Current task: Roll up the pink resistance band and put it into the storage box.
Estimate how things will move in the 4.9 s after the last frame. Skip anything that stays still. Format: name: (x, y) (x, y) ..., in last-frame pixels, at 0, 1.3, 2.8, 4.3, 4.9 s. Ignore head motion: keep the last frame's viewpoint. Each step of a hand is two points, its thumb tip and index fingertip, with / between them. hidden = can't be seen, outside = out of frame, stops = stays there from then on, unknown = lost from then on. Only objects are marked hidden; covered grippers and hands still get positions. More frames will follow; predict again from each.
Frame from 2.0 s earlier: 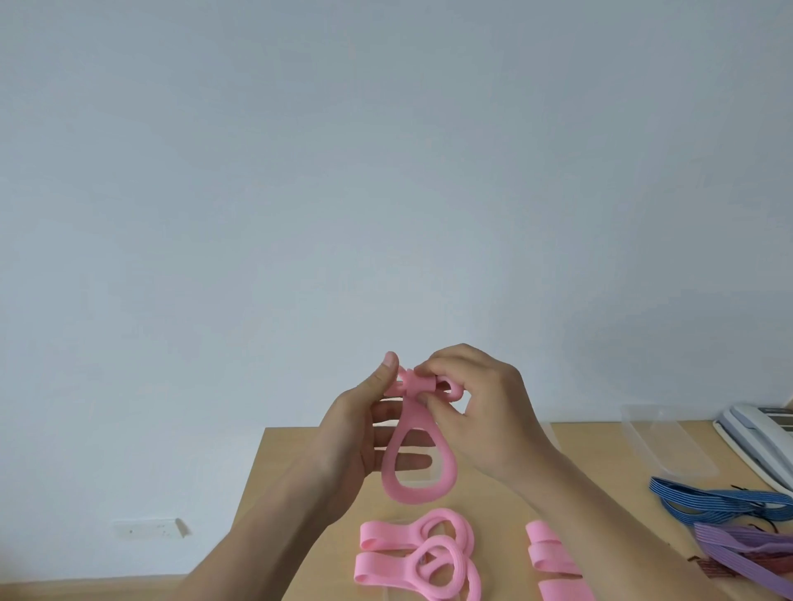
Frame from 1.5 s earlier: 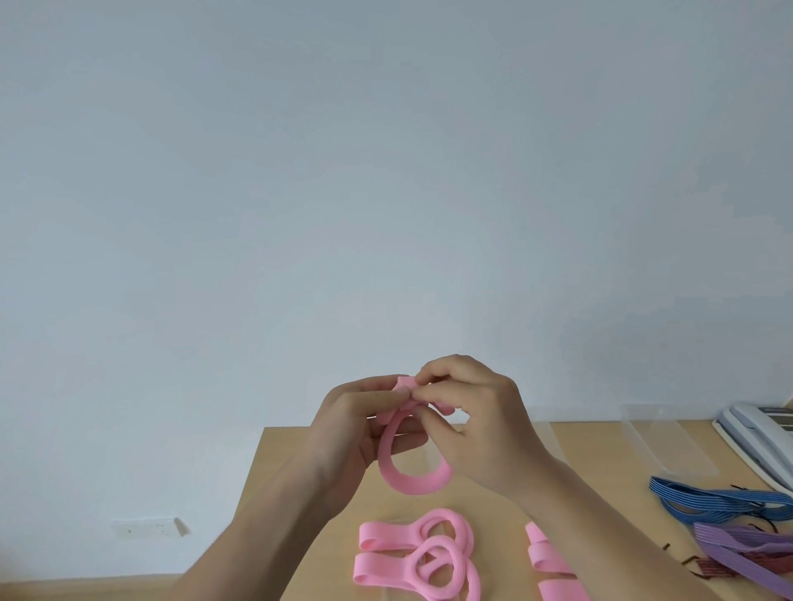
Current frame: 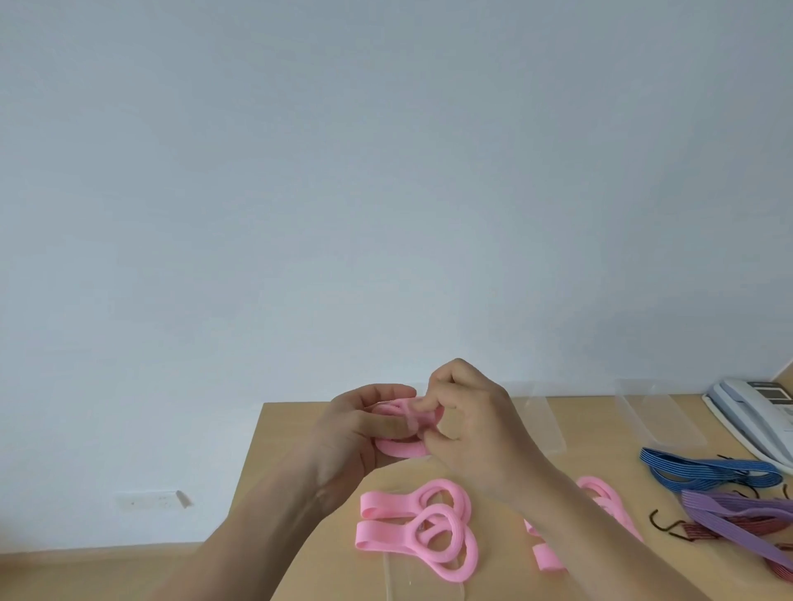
pink resistance band: (408, 425) (402, 387) (413, 407) stops
pink resistance band: (416, 540) (416, 540) (416, 539) (448, 409) (427, 398)
left hand: (415, 435)/(418, 404) (383, 429)/(378, 426) (389, 469)/(392, 459) (438, 352)/(447, 359) (437, 342)/(444, 341)
right hand: (431, 423)/(417, 411) (407, 408)/(401, 397) (437, 507)/(449, 497) (476, 304)/(467, 287) (458, 336)/(448, 332)

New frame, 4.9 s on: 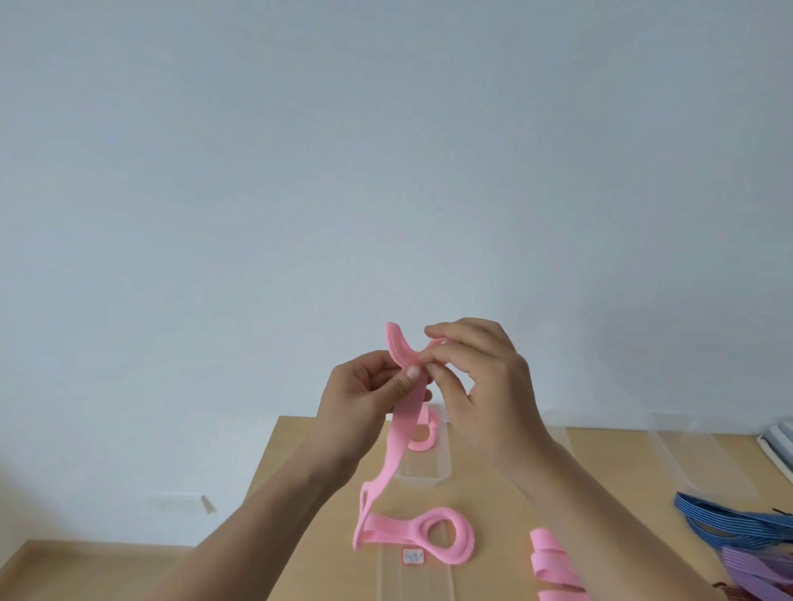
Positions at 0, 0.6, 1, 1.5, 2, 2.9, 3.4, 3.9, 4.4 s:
pink resistance band: (401, 421) (398, 403) (394, 423) (396, 431) (403, 421) (398, 429) (399, 434) (402, 432) (399, 427)
left hand: (414, 365)/(425, 364) (398, 374)/(417, 362) (399, 372)/(415, 364) (415, 373)/(422, 379) (405, 394)/(421, 382) (413, 393)/(413, 392) (416, 385)/(425, 396) (409, 385)/(426, 395) (405, 390)/(421, 402)
right hand: (439, 359)/(427, 355) (414, 363)/(407, 347) (412, 361)/(407, 355) (429, 375)/(433, 384) (425, 387)/(412, 386) (427, 378)/(424, 378) (433, 377)/(424, 376) (427, 379)/(426, 358) (426, 388)/(420, 379)

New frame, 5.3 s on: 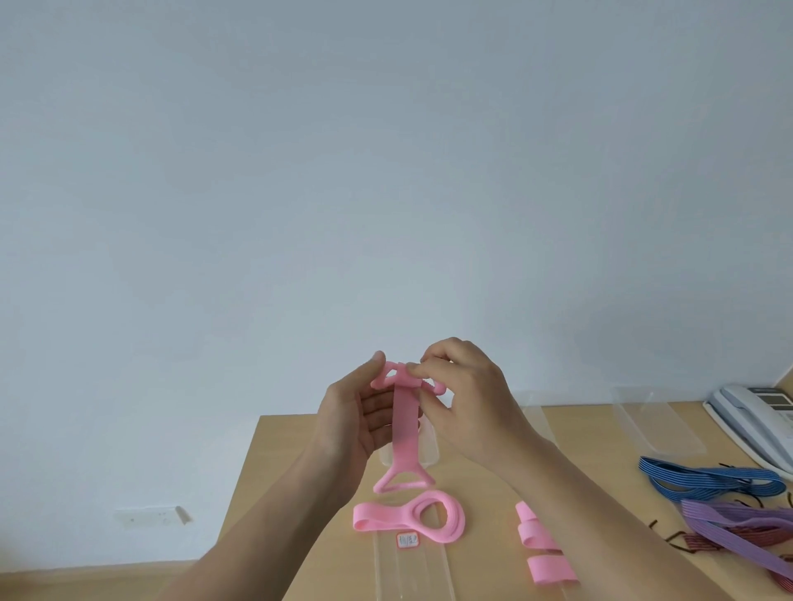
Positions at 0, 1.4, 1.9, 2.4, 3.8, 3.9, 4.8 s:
pink resistance band: (406, 419) (400, 416) (401, 407) (404, 409) (411, 416) (410, 418) (357, 463)
left hand: (383, 359)/(411, 381) (397, 395)/(408, 404) (401, 371)/(414, 384) (399, 398)/(411, 383) (409, 422)/(428, 394) (409, 426)/(426, 395) (357, 479)/(383, 448)
right hand: (420, 383)/(407, 374) (415, 373)/(407, 372) (428, 385)/(407, 372) (425, 384)/(403, 377) (428, 390)/(411, 373) (426, 401)/(403, 375) (370, 483)/(359, 453)

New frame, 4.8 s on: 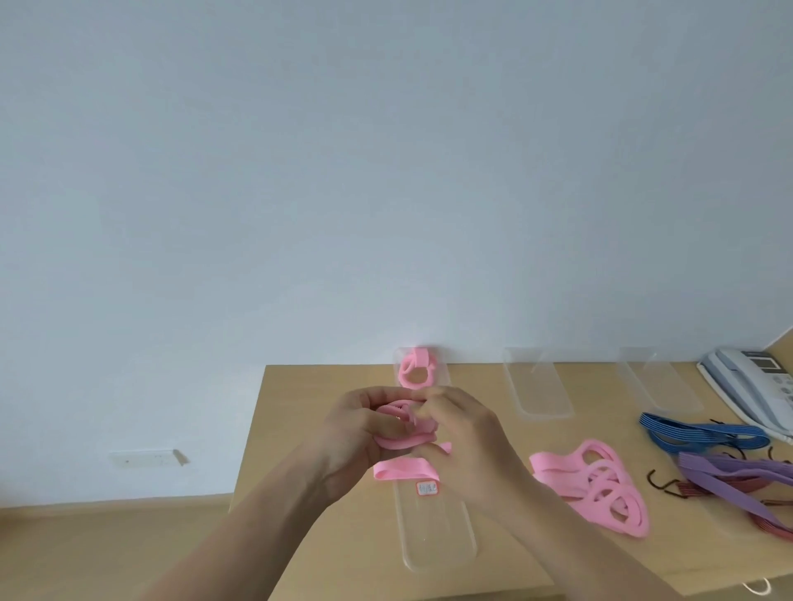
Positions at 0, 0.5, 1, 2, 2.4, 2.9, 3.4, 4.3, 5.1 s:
pink resistance band: (404, 424) (408, 427) (415, 388) (424, 384) (424, 384) (424, 384) hidden hidden hidden
pink resistance band: (405, 468) (405, 468) (405, 468) (405, 468) (434, 470) (440, 449) (460, 400) (472, 365) (476, 368)
left hand: (407, 441)/(431, 409) (398, 433)/(409, 418) (403, 397)/(395, 391) (394, 408)/(391, 401) (402, 475)/(407, 454) (426, 453)/(425, 426) (456, 390)/(457, 394) (472, 336)/(485, 328) (478, 338)/(483, 350)
right hand: (416, 443)/(408, 414) (408, 445)/(414, 423) (424, 408)/(420, 380) (443, 393)/(446, 382) (469, 457)/(470, 453) (463, 413)/(447, 404) (510, 353)/(494, 331) (497, 334)/(497, 316) (493, 337)/(496, 334)

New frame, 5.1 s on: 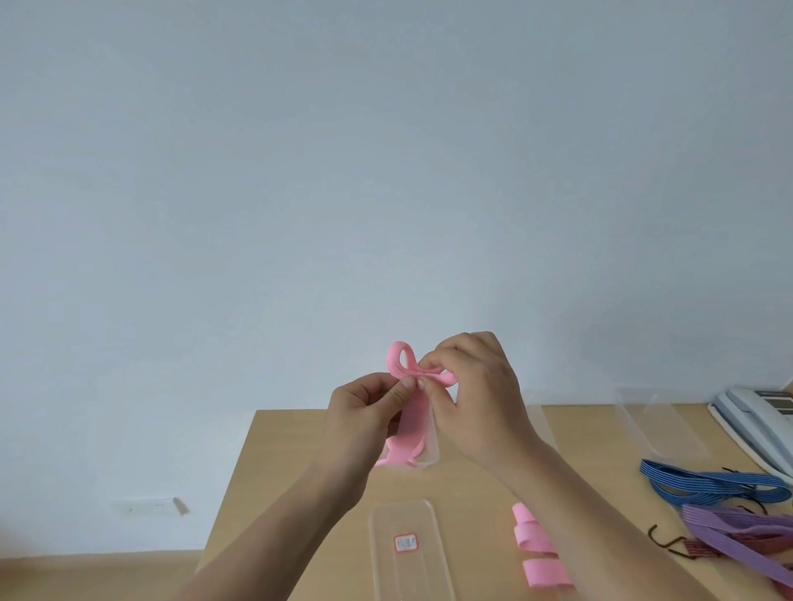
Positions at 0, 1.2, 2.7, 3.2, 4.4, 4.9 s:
pink resistance band: (413, 406) (416, 466) (416, 431) (417, 440) (411, 456) (414, 444)
left hand: (410, 377)/(419, 389) (414, 417)/(423, 397) (420, 386)/(436, 411) (438, 388)/(444, 402) (416, 421)/(429, 422) (412, 411)/(432, 412)
right hand: (426, 376)/(427, 373) (432, 402)/(417, 400) (452, 382)/(440, 371) (444, 390)/(442, 391) (438, 405)/(442, 408) (435, 412)/(420, 411)

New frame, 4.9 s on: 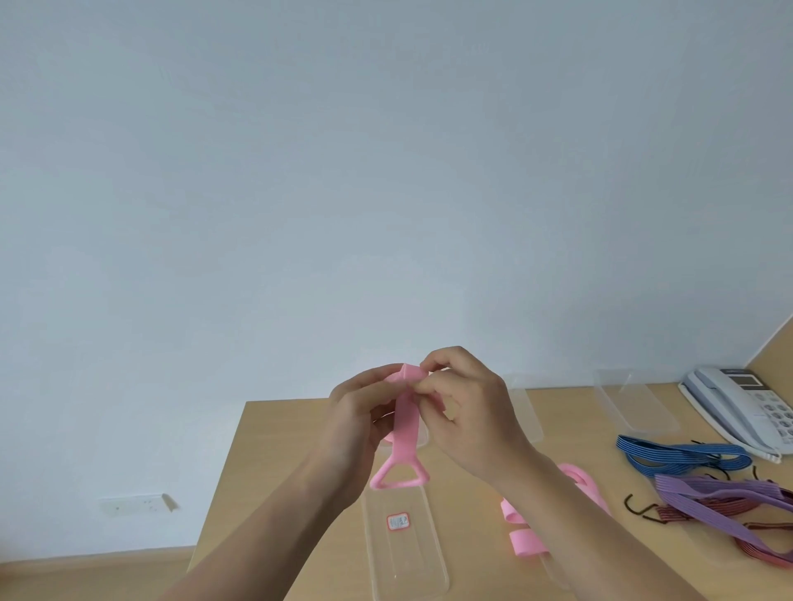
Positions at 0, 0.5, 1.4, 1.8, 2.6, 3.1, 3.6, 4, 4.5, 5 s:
left hand: (404, 388)/(423, 389) (402, 405)/(401, 369) (407, 390)/(414, 402) (414, 373)/(420, 391) (402, 385)/(412, 382) (399, 390)/(413, 387) (418, 388)/(421, 409) (408, 358)/(428, 386) (404, 406)/(422, 403) (399, 417)/(417, 419)
right hand: (425, 390)/(411, 389) (425, 384)/(410, 370) (429, 378)/(415, 373) (423, 392)/(411, 381) (422, 378)/(424, 359) (418, 381)/(417, 375) (422, 384)/(418, 379) (423, 391)/(422, 380) (419, 407)/(405, 400) (413, 417)/(399, 401)

